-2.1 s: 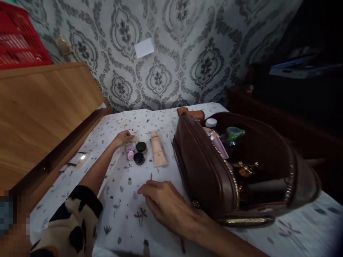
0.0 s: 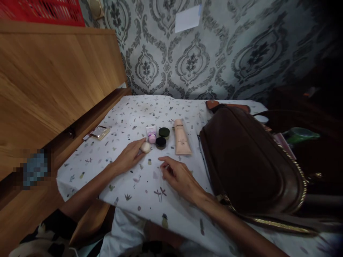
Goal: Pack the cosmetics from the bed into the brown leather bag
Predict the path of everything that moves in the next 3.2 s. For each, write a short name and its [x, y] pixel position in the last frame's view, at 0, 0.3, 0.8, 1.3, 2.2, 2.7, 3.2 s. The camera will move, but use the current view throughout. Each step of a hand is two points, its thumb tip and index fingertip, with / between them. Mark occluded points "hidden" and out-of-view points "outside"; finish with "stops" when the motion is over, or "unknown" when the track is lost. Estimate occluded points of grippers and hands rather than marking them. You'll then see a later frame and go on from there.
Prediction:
small pale yellow jar with white lid: [146, 147] [152, 154] [159, 153] [157, 156] [194, 176] [279, 222] outside
left hand: [146, 153]/[147, 140] [153, 160]/[154, 151] [159, 161]/[159, 149] [158, 163]/[158, 151] [173, 173]/[195, 163] unknown
right hand: [163, 168]/[156, 160] [153, 162]/[154, 149] [158, 156]/[158, 152] [157, 155]/[157, 161] [206, 196]/[195, 172] [271, 246]/[265, 169] outside

